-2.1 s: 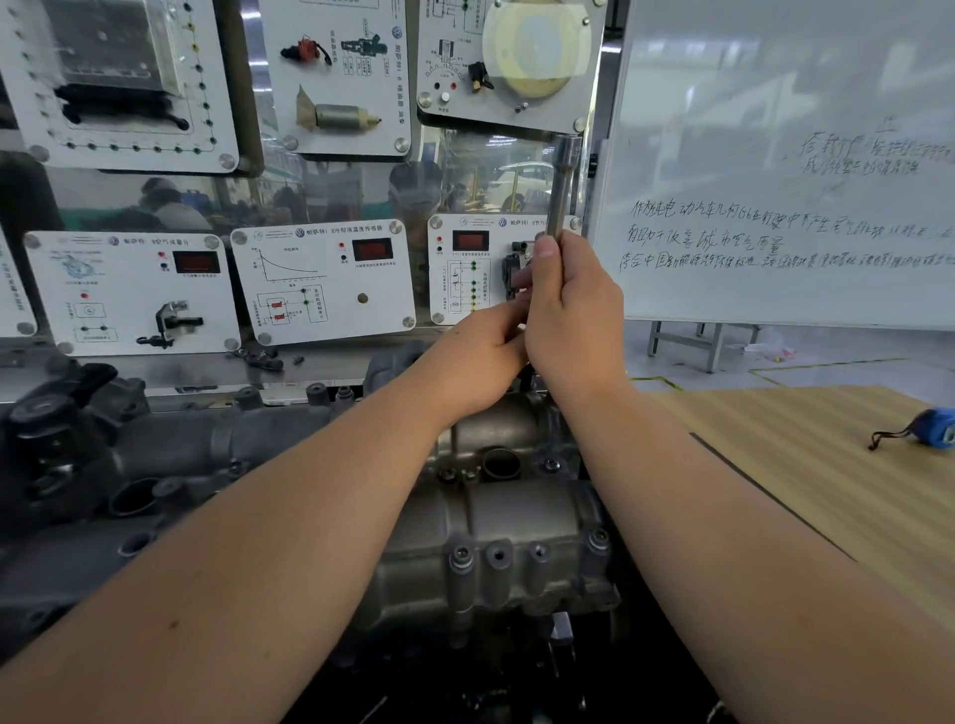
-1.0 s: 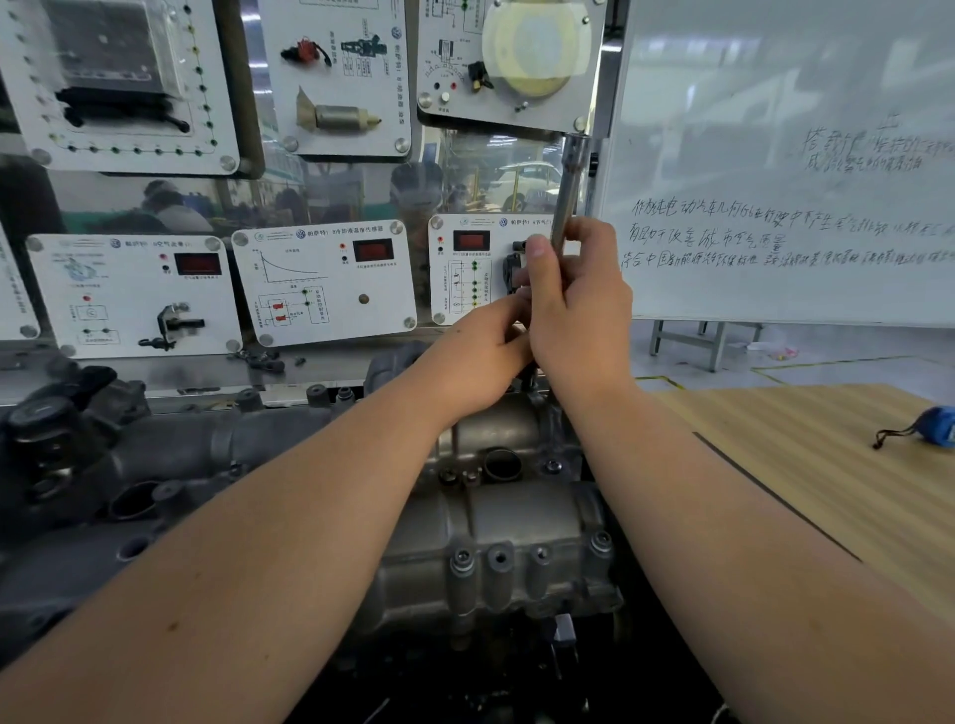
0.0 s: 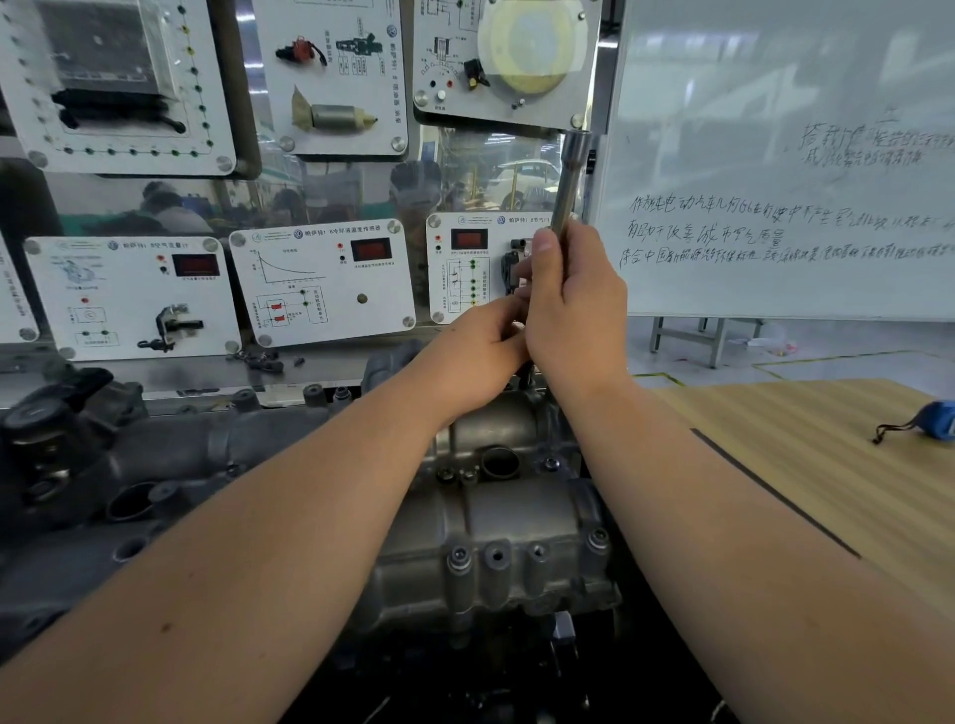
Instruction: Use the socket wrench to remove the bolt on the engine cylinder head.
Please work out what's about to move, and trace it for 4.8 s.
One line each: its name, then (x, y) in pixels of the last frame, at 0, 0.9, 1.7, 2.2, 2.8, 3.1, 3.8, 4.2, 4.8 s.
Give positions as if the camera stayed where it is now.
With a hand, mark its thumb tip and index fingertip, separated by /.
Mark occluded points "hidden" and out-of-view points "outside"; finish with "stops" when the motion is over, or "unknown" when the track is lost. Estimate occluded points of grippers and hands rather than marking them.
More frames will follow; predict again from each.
left hand: (536, 333)/(555, 329) (542, 332)/(564, 325) (537, 333)/(562, 321) (537, 331)/(561, 315) (543, 327)/(574, 309) (540, 327)/(566, 311) (537, 328)/(556, 320) stops

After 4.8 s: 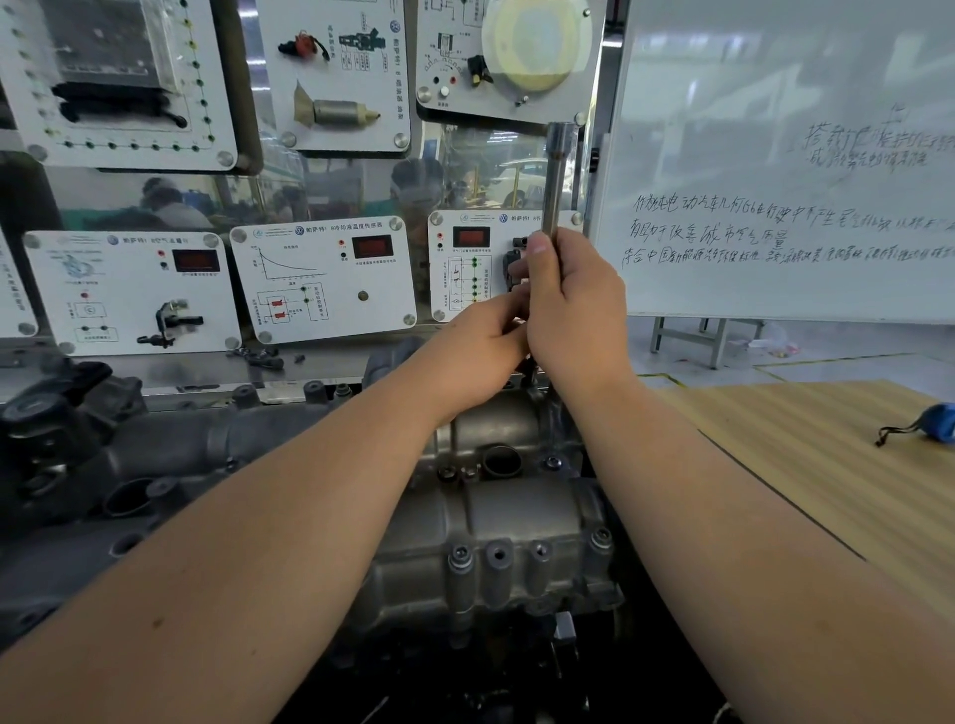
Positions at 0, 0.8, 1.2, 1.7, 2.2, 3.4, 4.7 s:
right hand: (540, 239)/(522, 260) (535, 231)/(530, 233) (532, 230)/(532, 238) (533, 233)/(534, 231) (543, 231)/(521, 249) (527, 231)/(536, 234) (551, 233)/(532, 251)

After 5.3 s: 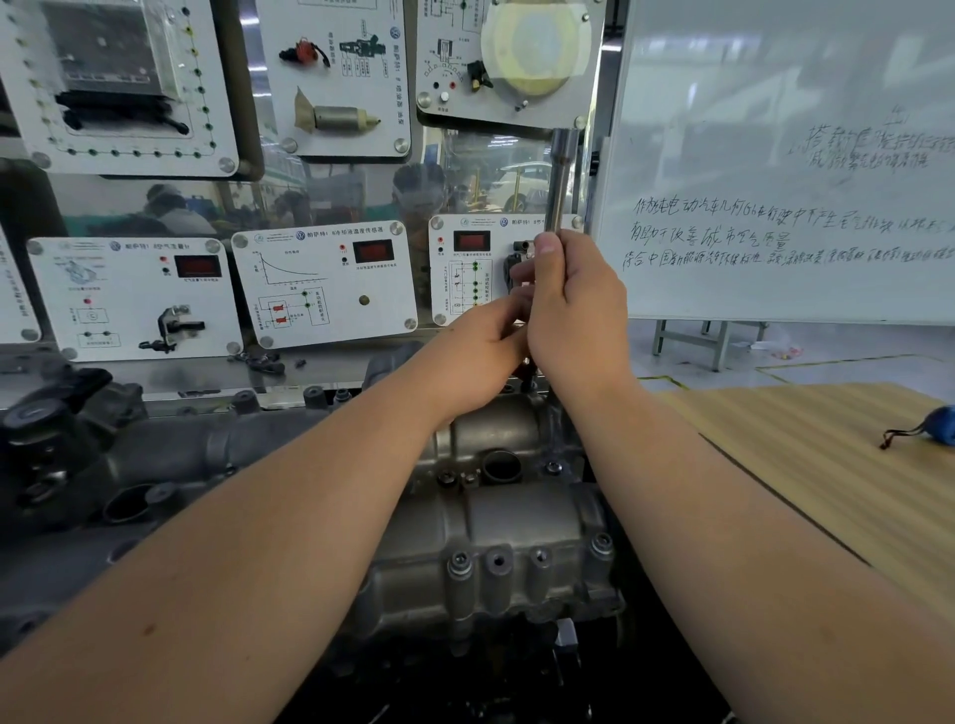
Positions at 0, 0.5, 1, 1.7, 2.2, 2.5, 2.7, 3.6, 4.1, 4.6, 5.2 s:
right hand: (549, 237)/(529, 254) (545, 238)/(525, 258) (543, 236)/(528, 254) (525, 238)/(530, 237) (521, 239)/(530, 236) (536, 233)/(521, 269) (519, 240)/(527, 239) (522, 235)/(520, 241) (526, 234)/(530, 233) (523, 238)/(524, 237) (536, 231)/(525, 256)

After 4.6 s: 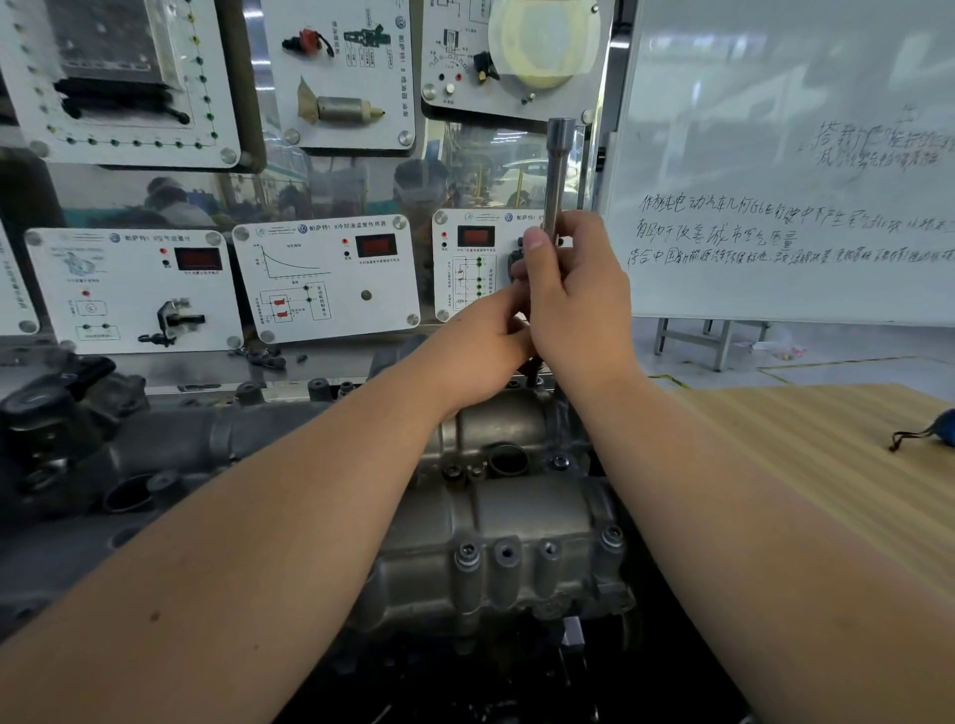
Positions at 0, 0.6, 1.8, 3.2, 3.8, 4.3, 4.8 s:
right hand: (534, 230)/(535, 230) (547, 223)/(535, 249) (544, 227)/(537, 232) (544, 229)/(529, 251) (539, 225)/(538, 227) (542, 222)/(535, 233) (537, 225)/(539, 222)

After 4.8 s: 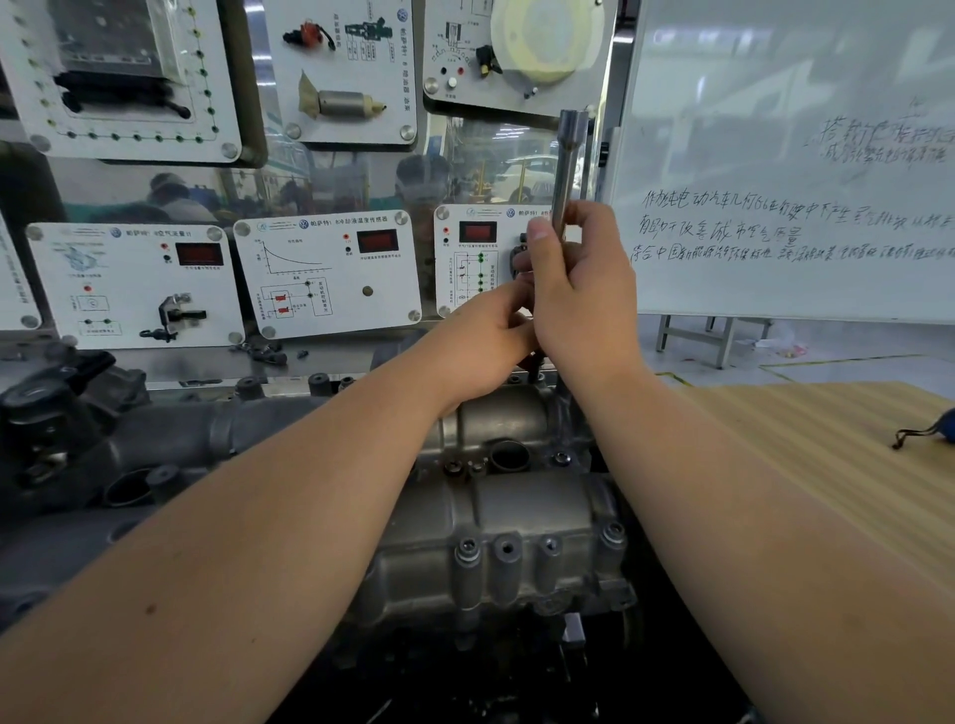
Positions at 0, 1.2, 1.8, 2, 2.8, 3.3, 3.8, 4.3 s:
left hand: (541, 325)/(559, 313) (543, 311)/(566, 303) (542, 319)/(560, 311) (540, 326)/(560, 308) (542, 321)/(561, 314) (546, 315)/(569, 303) (542, 309)/(571, 290) (543, 309)/(571, 309)
right hand: (539, 219)/(541, 216) (558, 216)/(542, 221) (552, 216)/(535, 233) (548, 219)/(542, 225) (552, 217)/(531, 237) (550, 220)/(530, 236) (531, 229)/(540, 211) (534, 230)/(526, 237)

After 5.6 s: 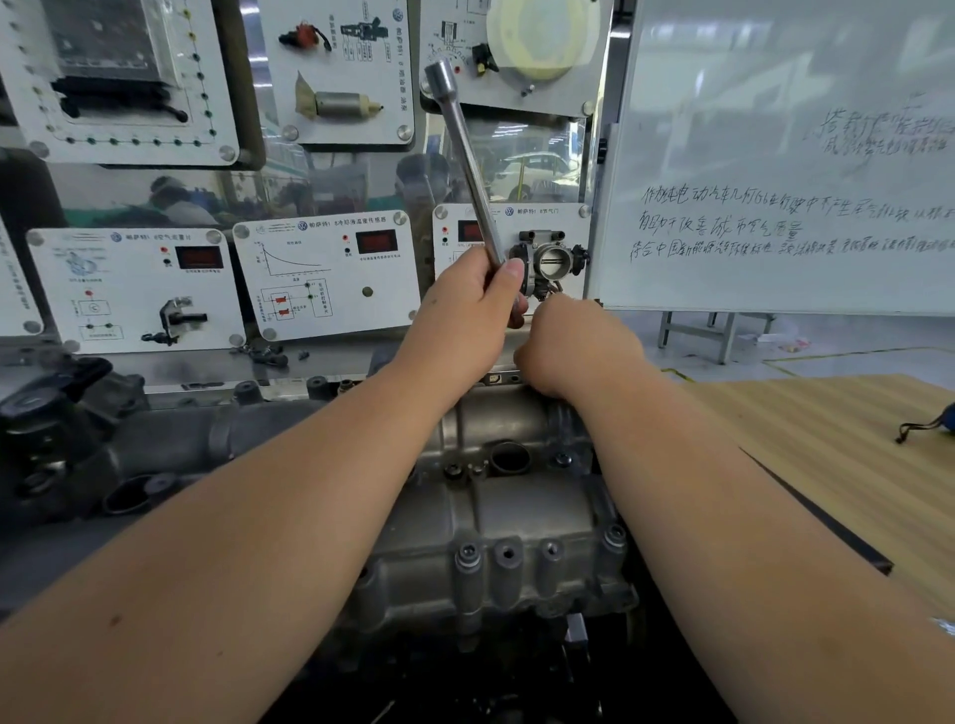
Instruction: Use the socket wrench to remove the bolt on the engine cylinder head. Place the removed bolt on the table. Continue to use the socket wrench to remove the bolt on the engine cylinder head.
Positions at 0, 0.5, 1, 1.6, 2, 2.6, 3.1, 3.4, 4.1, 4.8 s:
long steel socket wrench: (477, 194) (494, 216) hidden hidden hidden hidden (533, 237) (483, 210) (464, 246) (444, 252)
dark metal bolt: hidden (621, 269) outside hidden hidden hidden hidden hidden hidden hidden
left hand: (510, 258)/(519, 284) (523, 280)/(529, 305) unknown
right hand: (538, 342)/(545, 336) (629, 244)/(647, 263) unknown

